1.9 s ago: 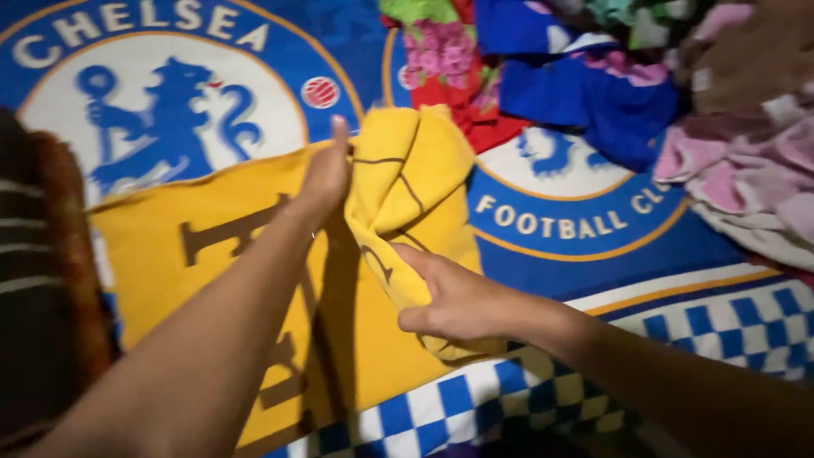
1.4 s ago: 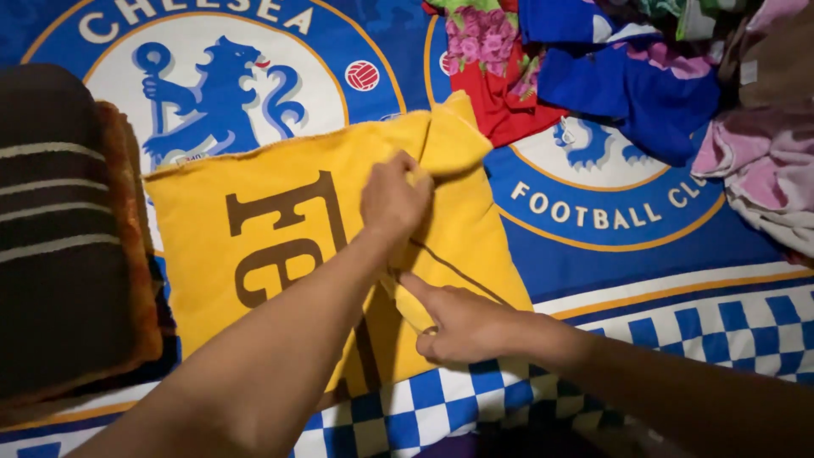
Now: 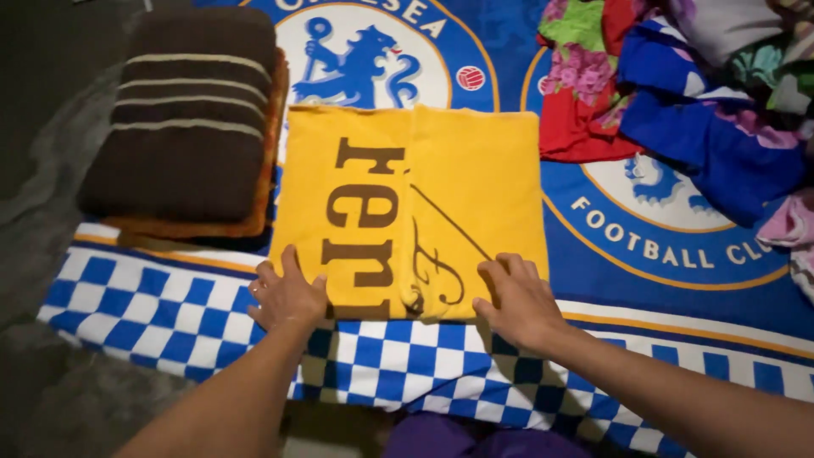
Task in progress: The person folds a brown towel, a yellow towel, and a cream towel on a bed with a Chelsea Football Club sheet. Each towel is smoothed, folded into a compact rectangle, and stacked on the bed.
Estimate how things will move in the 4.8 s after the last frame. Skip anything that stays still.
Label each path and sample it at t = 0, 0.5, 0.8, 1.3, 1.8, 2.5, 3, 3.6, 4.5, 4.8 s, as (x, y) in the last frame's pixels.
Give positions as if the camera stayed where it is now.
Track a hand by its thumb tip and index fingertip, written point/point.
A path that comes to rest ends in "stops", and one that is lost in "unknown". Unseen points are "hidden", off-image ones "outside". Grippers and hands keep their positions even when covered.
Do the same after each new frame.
yellow towel with brown lettering: (410, 214) (421, 224) (400, 220) (438, 218) (478, 217) (477, 193) (482, 159) (467, 184) outside outside
left hand: (327, 276)/(286, 250) (314, 297)/(316, 283) (297, 300)/(299, 269) (417, 251)/(438, 190) (487, 324)/(514, 274) (508, 179)/(476, 187) (435, 130)/(460, 143) (443, 222)/(431, 218) outside outside
right hand: (476, 304)/(483, 268) (403, 238)/(430, 200) (327, 350)/(334, 367) (452, 171)/(435, 200) (483, 199)/(485, 201) (498, 210)/(498, 174) (434, 224)/(440, 171) (519, 225)/(525, 232) outside outside

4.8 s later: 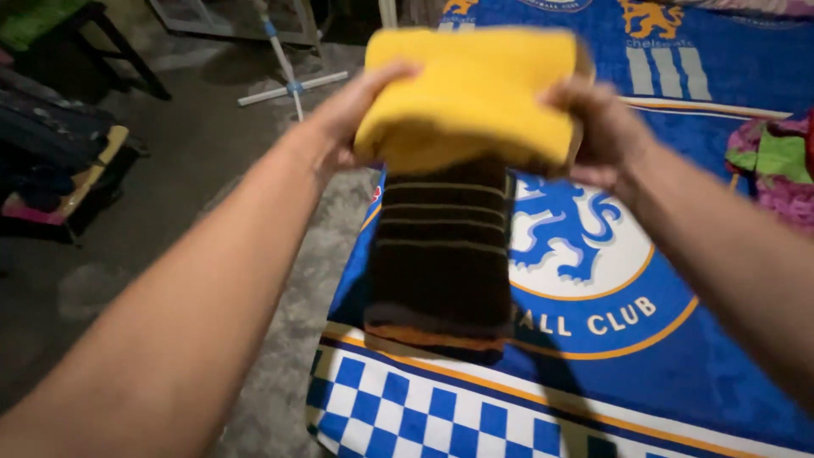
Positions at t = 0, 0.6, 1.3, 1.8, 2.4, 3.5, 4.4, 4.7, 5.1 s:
yellow towel with brown lettering: (473, 99) (459, 235) (454, 212) (447, 216) (442, 238) (455, 236) (470, 240) (464, 242) (458, 249)
left hand: (411, 78)/(440, 97) (413, 205)/(415, 218) (409, 156)/(438, 161) (409, 164)/(434, 173) (404, 199)/(405, 198) (399, 332)/(407, 308) (466, 200)/(474, 194) (432, 194)/(423, 196) (413, 206)/(398, 200)
right hand: (543, 113)/(511, 98) (510, 208)/(510, 225) (532, 132)/(494, 150) (504, 139)/(479, 140) (489, 220)/(497, 238) (521, 321)/(517, 297) (465, 165)/(470, 172) (476, 165)/(479, 165) (428, 167)/(453, 152)

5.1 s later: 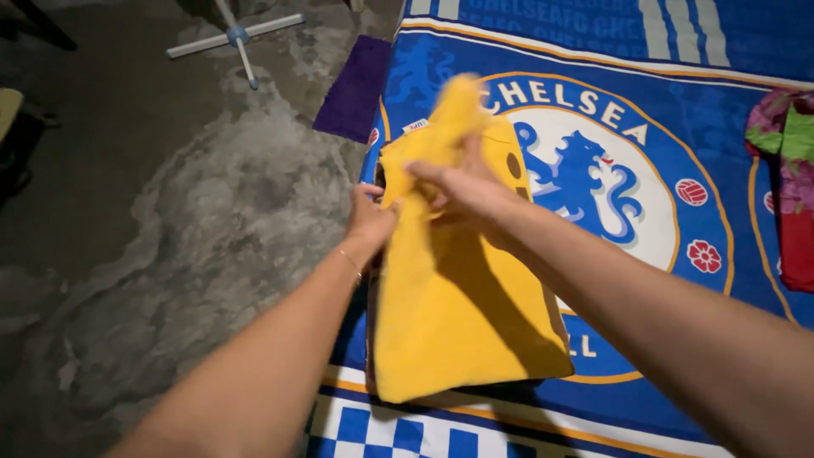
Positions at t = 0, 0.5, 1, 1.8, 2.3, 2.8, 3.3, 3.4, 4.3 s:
left hand: (402, 203)/(381, 193) (410, 153)/(402, 150) (407, 156)/(409, 160) (405, 268)/(403, 269) (404, 325)/(377, 318) (409, 357)/(434, 307) (660, 409)/(640, 369) (754, 439)/(727, 394) outside
right hand: (433, 168)/(458, 142) (508, 177)/(521, 183) (524, 187)/(514, 194) (520, 306)/(516, 301) (526, 331)/(548, 296) (496, 422)/(478, 351) outside/(674, 420) outside/(750, 442) outside

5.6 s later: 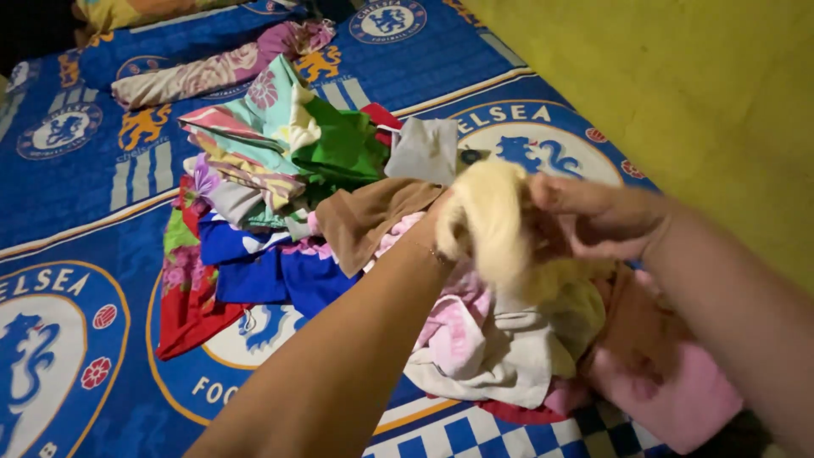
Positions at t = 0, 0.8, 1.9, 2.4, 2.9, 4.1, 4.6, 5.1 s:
cream towel: (496, 229) (248, 289) outside (4, 449) (64, 417) outside outside outside
left hand: (510, 148)/(545, 165) (169, 273)/(230, 263) outside outside outside outside outside/(9, 387) outside
right hand: (528, 182)/(485, 204) (311, 159)/(265, 133) (141, 310)/(143, 314) (177, 319)/(175, 310) (223, 266)/(239, 257) outside outside outside

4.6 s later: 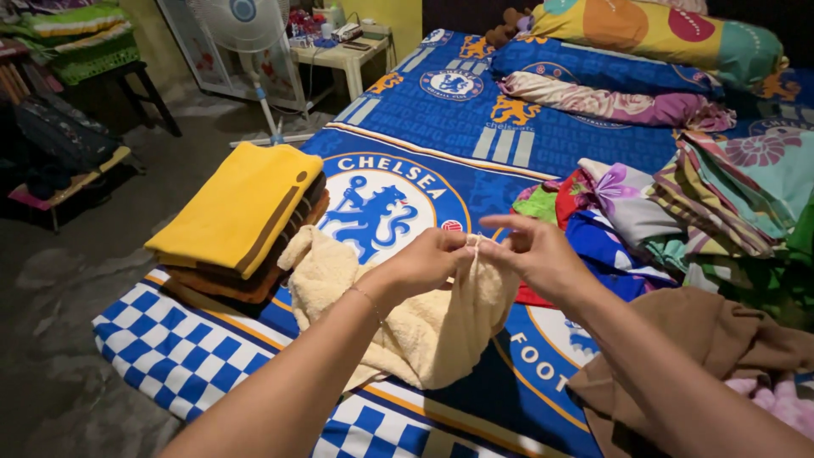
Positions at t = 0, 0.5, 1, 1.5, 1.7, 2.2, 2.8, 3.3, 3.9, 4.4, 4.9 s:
cream towel: (413, 321) (404, 317) (420, 291) (456, 240) (450, 245) (397, 300) (411, 195) (481, 24) (422, 277) (416, 305) (415, 339)
left hand: (476, 250)/(489, 253) (492, 262)/(489, 249) (451, 268)/(445, 239) (262, 221)/(270, 214) (226, 216)/(235, 212) (243, 319)/(241, 315) (317, 113)/(346, 130) outside (269, 312)/(272, 299) (265, 350)/(265, 344) (301, 332)/(294, 320)
right hand: (481, 248)/(478, 234) (485, 236)/(485, 242) (531, 172)/(523, 180) (697, 141)/(686, 146) (697, 159)/(680, 169) (583, 282)/(569, 280) (588, 96)/(563, 119) (665, 47)/(641, 23) (558, 379)/(557, 370) (570, 409)/(573, 412) (545, 370)/(559, 362)

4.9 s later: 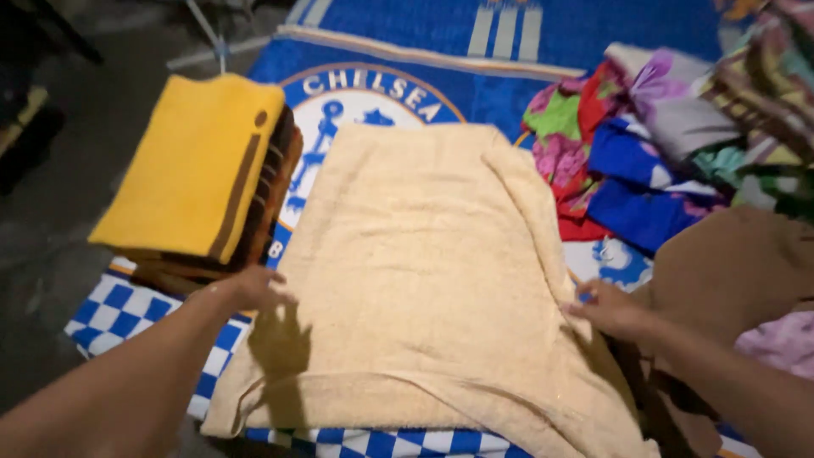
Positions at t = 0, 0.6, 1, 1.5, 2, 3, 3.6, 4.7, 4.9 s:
cream towel: (420, 286) (439, 288) (441, 280) (440, 230) (447, 79) (441, 255) (458, 266) (458, 254) (447, 261)
left hand: (293, 301)/(284, 285) (321, 262)/(300, 274) (273, 190)/(290, 206) (223, 73)/(208, 56) (181, 44)/(190, 43) (284, 293)/(275, 266) (379, 209)/(381, 195) (357, 175)/(348, 160) (325, 250)/(301, 241)
right hand: (564, 308)/(578, 294) (589, 273)/(577, 279) (633, 218)/(613, 229) (700, 59)/(692, 83) (724, 24)/(713, 47) (605, 276)/(623, 255) (570, 204)/(572, 192) (581, 170)/(608, 154) (573, 225)/(616, 207)

